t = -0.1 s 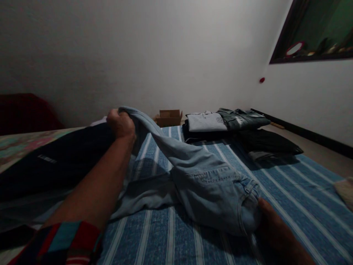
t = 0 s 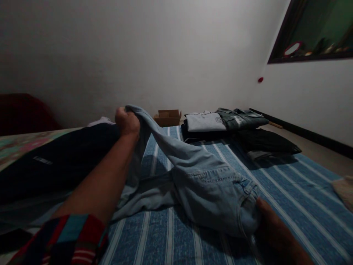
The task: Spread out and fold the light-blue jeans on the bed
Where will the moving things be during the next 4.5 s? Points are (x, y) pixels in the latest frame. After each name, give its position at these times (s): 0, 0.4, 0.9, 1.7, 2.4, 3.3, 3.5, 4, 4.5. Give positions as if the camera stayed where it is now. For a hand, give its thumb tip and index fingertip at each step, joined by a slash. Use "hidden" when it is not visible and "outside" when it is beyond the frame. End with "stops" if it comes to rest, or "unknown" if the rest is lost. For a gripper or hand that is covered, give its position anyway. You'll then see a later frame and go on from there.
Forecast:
light-blue jeans: (190, 180) (187, 186) (187, 185) (189, 192) (200, 164) (189, 171) (185, 176) (176, 182) (174, 181)
left hand: (133, 116)/(134, 112) (196, 158)/(193, 159) (200, 160)/(190, 161) (192, 179)/(192, 183) (220, 118)/(220, 119) (175, 205)/(179, 200) (161, 215)/(165, 215) (163, 219)/(167, 212) (165, 220)/(170, 208)
right hand: (254, 200)/(241, 207) (248, 216)/(230, 209) (256, 201)/(234, 202) (254, 219)/(231, 210) (248, 172)/(250, 178) (250, 177)/(252, 168) (251, 177)/(248, 172) (236, 196)/(236, 183) (228, 188)/(234, 188)

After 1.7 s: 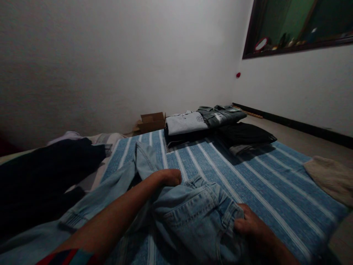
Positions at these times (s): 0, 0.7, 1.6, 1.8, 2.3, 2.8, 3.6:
light-blue jeans: (171, 206) (182, 172) (170, 182) (165, 188) (157, 196) (155, 196) (153, 179)
left hand: (177, 189)/(176, 193) (197, 119)/(198, 120) (154, 226)/(160, 219) (139, 241)/(144, 240) (143, 244)/(149, 234) (147, 244)/(153, 228) (143, 196)/(143, 182)
right hand: (235, 226)/(214, 218) (230, 171)/(233, 177) (233, 176)/(235, 165) (233, 176)/(231, 170) (221, 200)/(221, 184) (212, 193)/(219, 190) (211, 183)/(217, 182)

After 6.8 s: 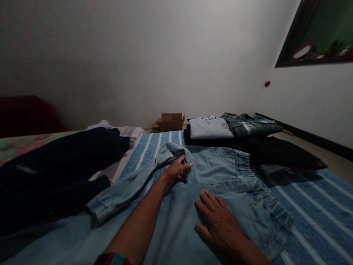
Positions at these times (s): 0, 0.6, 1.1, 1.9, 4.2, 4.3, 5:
light-blue jeans: (179, 199) (191, 191) (190, 193) (191, 197) (184, 202) (184, 201) (177, 210)
left hand: (194, 165)/(192, 160) (193, 178)/(193, 162) (191, 181)/(193, 161) (189, 181)/(187, 157) (178, 188)/(174, 185) (178, 189)/(174, 185) (170, 197)/(167, 194)
right hand: (198, 228)/(194, 204) (244, 174)/(247, 173) (252, 176)/(255, 176) (260, 179)/(259, 182) unknown

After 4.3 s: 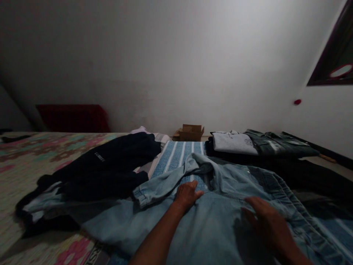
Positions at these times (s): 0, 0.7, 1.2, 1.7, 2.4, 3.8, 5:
light-blue jeans: (207, 206) (200, 212) (200, 214) (208, 215) (211, 218) (213, 218) (207, 212)
dark navy garment with white trim: (105, 163) (105, 163) (105, 163) (105, 163) (105, 163) (105, 163) (114, 164)
left hand: (202, 192)/(197, 188) (194, 198)/(191, 195) (183, 198)/(182, 198) (165, 215)/(168, 207) (153, 219)/(154, 201) (141, 206)/(146, 201) (120, 177)/(128, 165)
right hand: (246, 209)/(244, 204) (199, 222)/(203, 202) (197, 228)/(201, 205) (173, 238)/(179, 211) (171, 237)/(177, 211) (175, 231)/(177, 210) (177, 231)/(177, 213)

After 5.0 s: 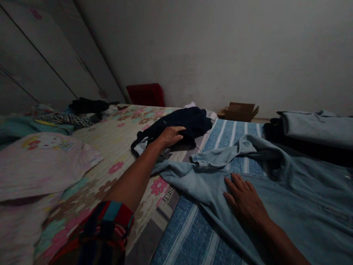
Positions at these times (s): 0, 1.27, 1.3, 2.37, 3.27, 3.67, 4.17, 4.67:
light-blue jeans: (262, 191) (258, 189) (258, 189) (254, 191) (252, 194) (253, 195) (255, 195) (238, 192)

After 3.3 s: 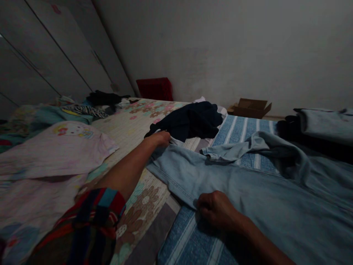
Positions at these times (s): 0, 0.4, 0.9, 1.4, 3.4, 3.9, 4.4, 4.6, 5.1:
light-blue jeans: (262, 188) (263, 189) (265, 189) (247, 185) (273, 199) (269, 197) (271, 188) (266, 188) (267, 190)
left hand: (173, 144)/(170, 143) (162, 148)/(157, 147) (154, 148)/(149, 151) unknown
right hand: (206, 211)/(204, 216) (203, 206)/(202, 213) (202, 205)/(198, 209) (198, 199)/(195, 195) unknown

